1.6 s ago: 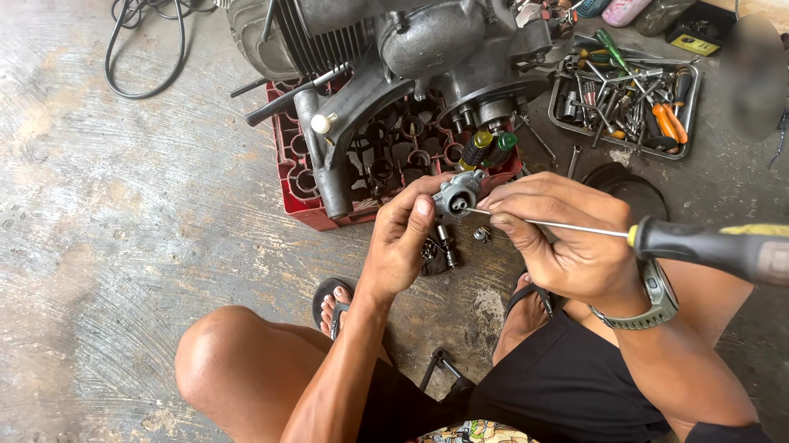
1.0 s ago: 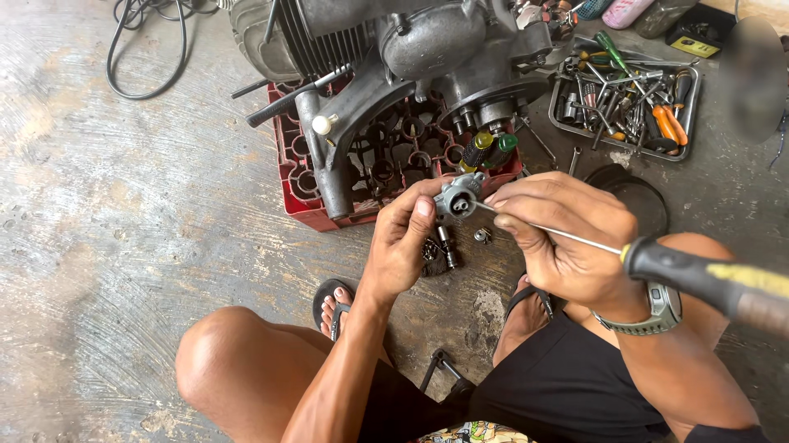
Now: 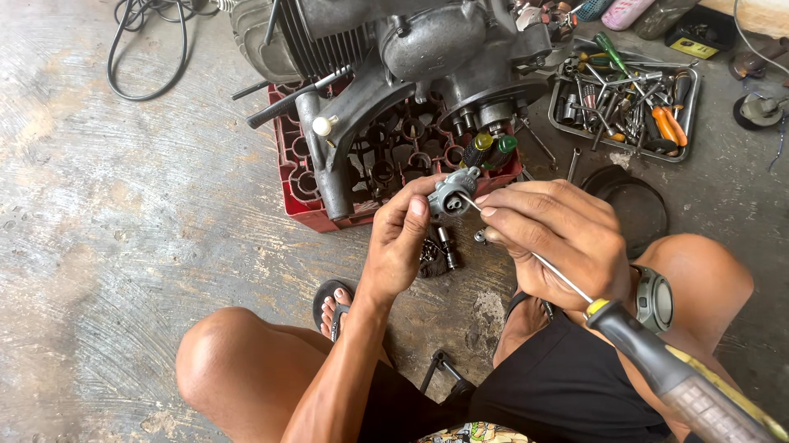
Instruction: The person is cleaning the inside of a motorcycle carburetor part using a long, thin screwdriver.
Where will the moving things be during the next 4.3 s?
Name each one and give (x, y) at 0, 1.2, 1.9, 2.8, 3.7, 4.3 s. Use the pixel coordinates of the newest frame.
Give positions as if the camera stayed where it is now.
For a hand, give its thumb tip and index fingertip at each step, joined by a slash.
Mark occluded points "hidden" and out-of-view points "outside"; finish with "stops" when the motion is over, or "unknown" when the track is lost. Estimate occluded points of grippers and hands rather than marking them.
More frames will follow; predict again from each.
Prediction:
small gray metal carburetor part: (454, 197) (459, 213) stops
long screwdriver with black and yellow handle: (597, 308) (628, 277) (641, 273) (627, 310) (630, 318) (646, 300)
left hand: (422, 201)/(450, 181) (427, 207)/(462, 199) stops
right hand: (491, 226)/(484, 214) (497, 236)/(486, 224) (504, 231)/(491, 217) (501, 240)/(492, 227) (499, 242)/(493, 227) (502, 235)/(496, 220)

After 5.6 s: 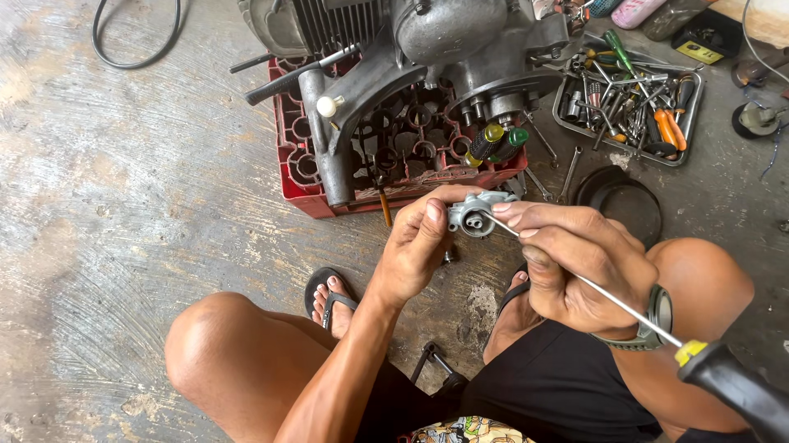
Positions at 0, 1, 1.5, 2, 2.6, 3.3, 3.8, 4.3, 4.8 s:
long screwdriver with black and yellow handle: (689, 352) (671, 359) (684, 343) (690, 336) (695, 347) (707, 340) (714, 345) (716, 334) (699, 345)
left hand: (439, 205)/(480, 196) (450, 210)/(490, 196) (452, 211)/(490, 196) (451, 214)/(489, 195) (450, 219)/(491, 200) (448, 220)/(491, 203) (454, 223)/(495, 202) (452, 221)/(494, 202) (448, 218)/(488, 202)

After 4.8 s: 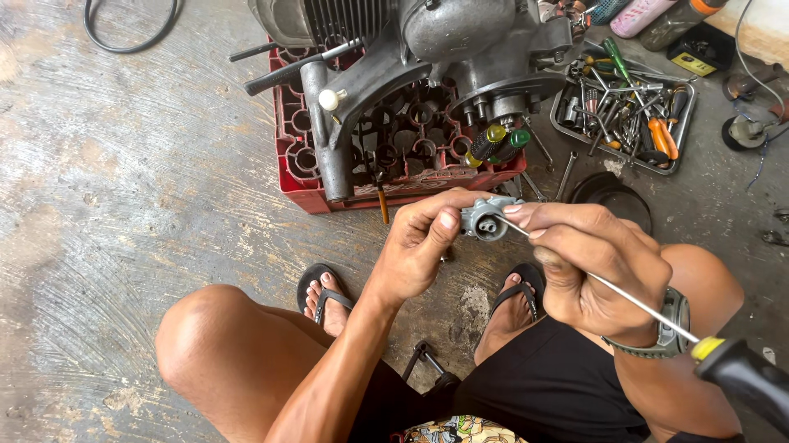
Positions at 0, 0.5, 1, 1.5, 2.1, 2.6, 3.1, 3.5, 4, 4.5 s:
small gray metal carburetor part: (488, 219) (486, 215) (484, 217) (475, 212) (456, 182) (452, 175) (451, 176) (456, 184) (459, 186) (462, 188)
long screwdriver with black and yellow handle: (705, 348) (678, 304) (668, 295) (638, 280) (558, 195) (551, 153) (526, 161) (534, 151) (542, 155) (551, 150)
left hand: (454, 215)/(493, 201) (456, 205)/(489, 199) (450, 205)/(491, 208) (435, 202)/(485, 191) (422, 163)/(466, 161) (432, 160)/(455, 156) (429, 162)/(452, 151) (434, 168)/(462, 159) (437, 170)/(463, 161) (444, 171)/(465, 165)
right hand: (544, 249)/(539, 233) (536, 231)/(528, 221) (533, 235)/(523, 228) (518, 233)/(507, 229) (486, 180)/(476, 186) (480, 160)/(477, 173) (473, 164)/(468, 179) (478, 171)/(473, 182) (483, 174)/(476, 186) (487, 172)/(481, 186)

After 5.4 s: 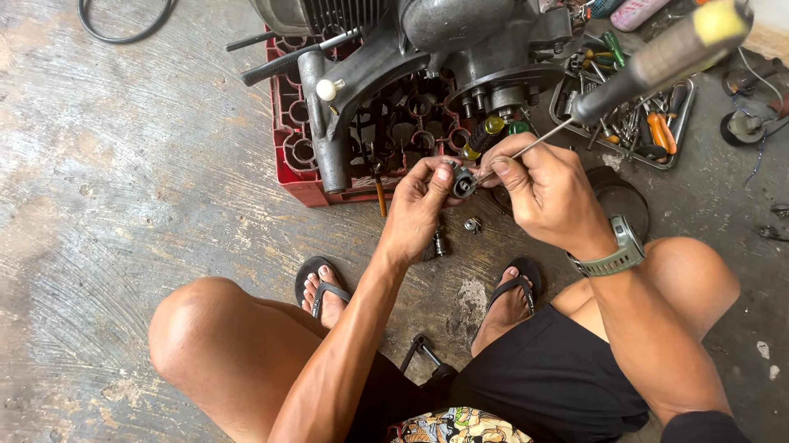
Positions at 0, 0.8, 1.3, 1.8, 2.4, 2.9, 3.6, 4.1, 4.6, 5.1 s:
long screwdriver with black and yellow handle: (576, 118) (584, 110) (581, 116) (583, 129) (576, 171) (586, 175) (593, 187) (597, 191) (593, 194) (589, 198)
left hand: (446, 166)/(460, 163) (453, 168)/(463, 165) (454, 169)/(464, 166) (452, 168)/(460, 170) (446, 167)/(455, 167) (441, 165)/(452, 165) (443, 165)/(449, 160) (447, 163)/(450, 154) (440, 162)/(446, 156) (438, 164)/(444, 159)
right hand: (500, 154)/(493, 169) (504, 153)/(497, 170) (502, 157)/(496, 171) (500, 156)/(493, 175) (491, 168)/(481, 184) (493, 170)/(482, 184) (498, 173)/(483, 182) (497, 178)/(478, 182) stops

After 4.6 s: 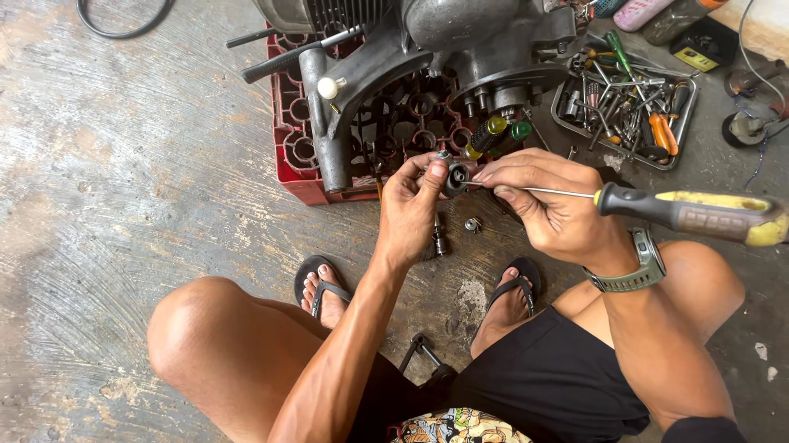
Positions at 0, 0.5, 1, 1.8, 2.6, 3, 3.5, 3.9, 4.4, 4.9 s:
long screwdriver with black and yellow handle: (598, 197) (594, 201) (592, 205) (591, 219) (588, 226) (591, 230) (591, 231) (596, 227) (589, 235) (583, 243)
right hand: (495, 179)/(479, 184) (498, 181)/(481, 186) (497, 180)/(481, 185) (492, 189)/(478, 190) (489, 189)/(477, 191) (491, 191)/(478, 196) (495, 189)/(481, 192) (501, 186)/(483, 191) (494, 190)/(481, 194) (490, 195)/(479, 198)

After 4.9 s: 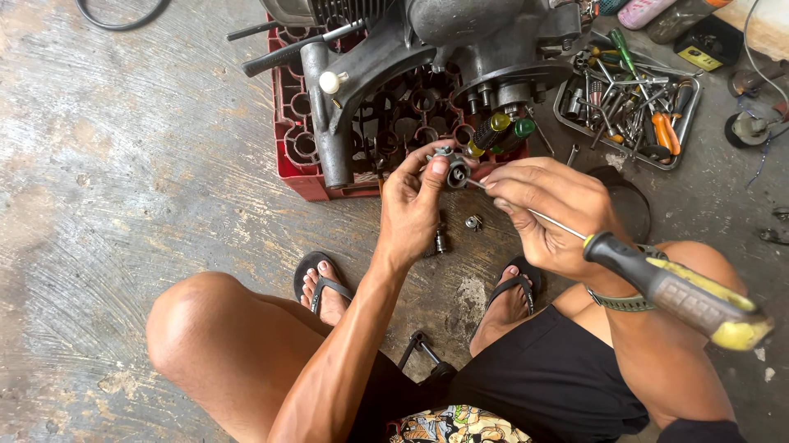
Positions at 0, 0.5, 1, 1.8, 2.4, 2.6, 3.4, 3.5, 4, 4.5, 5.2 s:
small gray metal carburetor part: (455, 169) (457, 169) (461, 173) (475, 141) (454, 113) (444, 123) (452, 129) (450, 131) (443, 129) (443, 124) (431, 128)
long screwdriver with black and yellow handle: (589, 242) (606, 237) (612, 214) (720, 149) (516, 130) (495, 151) (523, 159) (497, 157) (523, 150) (527, 147) (487, 164)
left hand: (444, 158)/(454, 138) (444, 159)/(451, 143) (453, 162)/(456, 146) (502, 151)/(485, 117) (456, 131)/(453, 88) (449, 140)/(445, 97) (459, 144)/(453, 102) (456, 144)/(452, 103) (448, 144)/(442, 104) (448, 137)/(442, 97) (439, 138)/(434, 97)
right hand: (495, 193)/(484, 196) (506, 188)/(491, 191) (507, 186)/(488, 191) (595, 147)/(575, 155) (532, 170)/(522, 176) (533, 192)/(522, 196) (528, 193)/(517, 203) (525, 202)/(519, 218) (529, 189)/(519, 203) (534, 190)/(512, 189) (523, 209)/(505, 218)

